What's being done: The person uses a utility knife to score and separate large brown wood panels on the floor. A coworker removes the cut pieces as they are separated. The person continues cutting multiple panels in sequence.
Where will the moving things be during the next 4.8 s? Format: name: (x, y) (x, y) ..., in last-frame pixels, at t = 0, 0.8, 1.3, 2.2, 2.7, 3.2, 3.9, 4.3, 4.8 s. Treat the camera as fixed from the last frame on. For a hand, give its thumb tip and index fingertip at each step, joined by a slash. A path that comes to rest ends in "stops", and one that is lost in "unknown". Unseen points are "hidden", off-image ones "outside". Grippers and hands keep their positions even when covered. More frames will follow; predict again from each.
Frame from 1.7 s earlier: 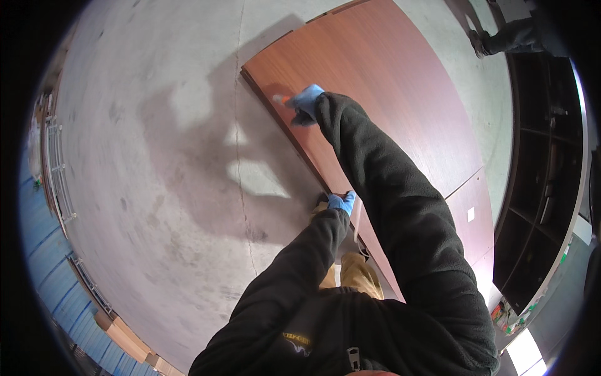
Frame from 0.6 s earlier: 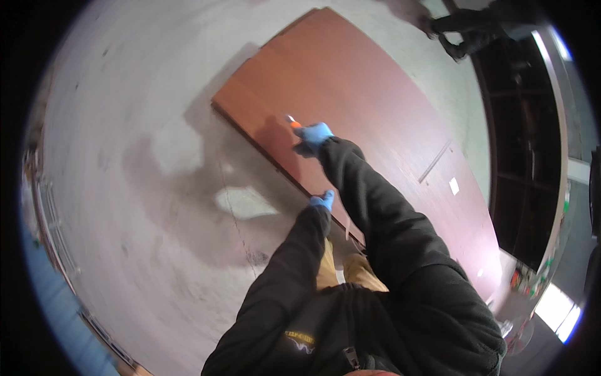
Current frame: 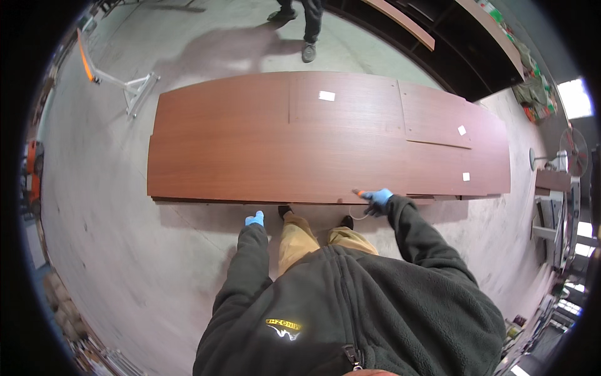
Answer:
orange and silver hand tool with hose: (362, 195) (403, 212) (380, 200) (398, 198) (463, 195) (485, 199) (491, 171) (490, 161) (487, 166)
left hand: (258, 211)/(255, 218) (322, 213)/(315, 215) (302, 209)/(300, 214) (308, 192)/(305, 199) (346, 192)/(342, 196) (401, 197)/(395, 198) (409, 187)/(400, 192) (437, 200)/(430, 203) (422, 201)/(416, 206)
right hand: (361, 194)/(366, 201) (405, 211)/(400, 218) (382, 202)/(385, 212) (399, 192)/(394, 193) (466, 192)/(459, 199) (489, 193)/(482, 196) (494, 165)/(488, 163) (491, 160)/(488, 163) (491, 160)/(485, 164)

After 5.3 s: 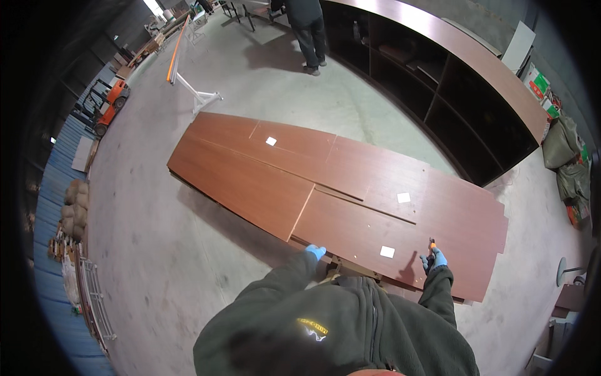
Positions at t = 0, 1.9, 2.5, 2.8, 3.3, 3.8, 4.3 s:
orange and silver hand tool with hose: (432, 248) (448, 272) (424, 276) (422, 274) (430, 274) (422, 268) (428, 273)
left hand: (326, 248)/(320, 252) (338, 251)/(333, 254) (341, 249)/(338, 250) (346, 248)/(342, 248) (349, 250)/(345, 251) (350, 252)/(347, 253) (355, 251)/(352, 252)
right hand: (434, 245)/(427, 253) (453, 267)/(446, 268) (429, 275)/(419, 280) (426, 274)/(416, 280) (434, 273)/(423, 279) (425, 270)/(417, 275) (431, 274)/(422, 280)

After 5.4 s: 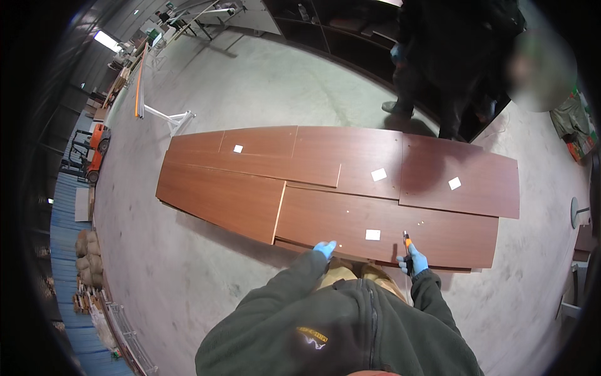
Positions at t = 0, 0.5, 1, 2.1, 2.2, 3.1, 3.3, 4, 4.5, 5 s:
orange and silver hand tool with hose: (408, 243) (385, 238) (392, 221) (422, 208) (423, 203) (432, 188) (433, 197) (403, 231) (395, 237) (317, 244)
short wide brown wood panel with white label: (460, 177) (460, 177) (467, 184) (477, 198) (479, 200) (471, 199) (472, 196) (457, 204) stops
left hand: (335, 241)/(335, 249) (391, 243)/(393, 248) (400, 227)/(402, 228) (430, 211)/(427, 214) (432, 205)/(428, 208) (439, 193)/(436, 194) (442, 202)/(440, 204) (415, 236)/(413, 240) (406, 241)/(404, 246) (328, 244)/(329, 243)
right hand: (410, 244)/(406, 252) (384, 253)/(385, 247) (492, 219)/(499, 227) (493, 272)/(491, 269) (482, 282)/(480, 278) (449, 279)/(437, 272) (443, 280)/(432, 274) (468, 275)/(457, 287) (458, 279)/(446, 288) (443, 268)/(450, 276)

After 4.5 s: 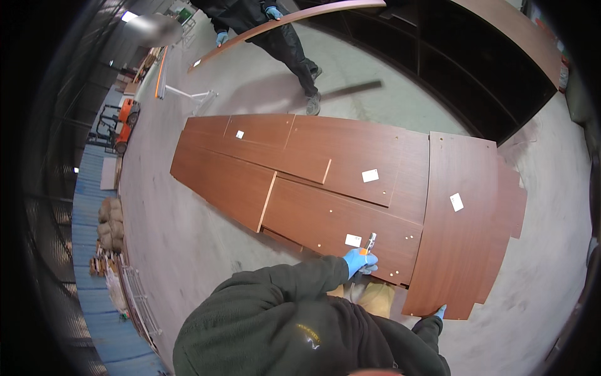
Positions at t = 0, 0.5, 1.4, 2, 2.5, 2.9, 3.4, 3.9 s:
orange and silver hand tool with hose: (366, 250) (295, 240) (261, 221) (232, 194) (251, 170) (246, 168) (226, 146) (209, 141)
left hand: (378, 257)/(375, 262) (305, 241)/(307, 241) (267, 220)/(270, 220) (227, 189)/(235, 194) (213, 152)/(213, 147) (218, 131)/(219, 122) (213, 137)/(217, 128) (208, 138)/(218, 130)
right hand: (445, 304)/(432, 308) (429, 289)/(437, 299) (339, 246)/(346, 245) (230, 203)/(242, 195) (249, 167)/(252, 175) (246, 166)/(246, 171) (224, 146)/(226, 151) (207, 141)/(209, 146)

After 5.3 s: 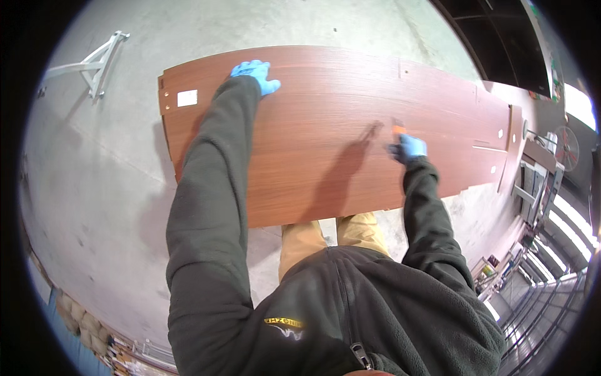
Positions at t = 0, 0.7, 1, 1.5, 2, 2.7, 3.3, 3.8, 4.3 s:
orange and silver hand tool with hose: (399, 132) (458, 159) (419, 155) (462, 190) (455, 214) (477, 216) (472, 240) (488, 236) (493, 230)
left hand: (278, 82)/(264, 64) (282, 100)/(262, 63) (288, 101)/(276, 67) (362, 133)/(351, 102) (388, 219)/(381, 204) (431, 242)/(421, 232) (441, 258)/(434, 253) (489, 235)/(489, 236) (494, 226)/(494, 224)
right hand: (399, 132)/(393, 138) (456, 154)/(453, 158) (424, 159)/(419, 164) (469, 187)/(456, 191) (463, 213)/(451, 211) (482, 214)/(470, 219) (476, 238)/(470, 240) (491, 241)/(485, 232) (498, 234)/(494, 223)

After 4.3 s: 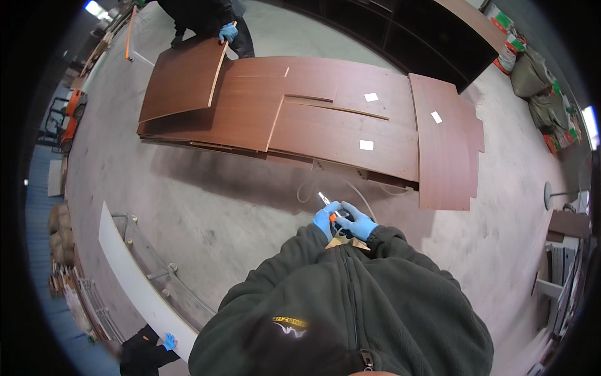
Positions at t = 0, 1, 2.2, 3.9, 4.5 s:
orange and silver hand tool with hose: (332, 213) (403, 180) (421, 129) (358, 172) (346, 167)
short wide brown wood panel with white label: (441, 139) (433, 135) (443, 127) (363, 134) (350, 131)
left hand: (334, 203)/(343, 205) (408, 172)/(410, 176) (427, 129)/(426, 133) (366, 167)/(363, 171) (352, 161)/(352, 163)
right hand: (339, 218)/(344, 204) (449, 206)/(444, 219) (474, 195)/(461, 198) (435, 137)/(433, 145) (421, 133)/(426, 144)

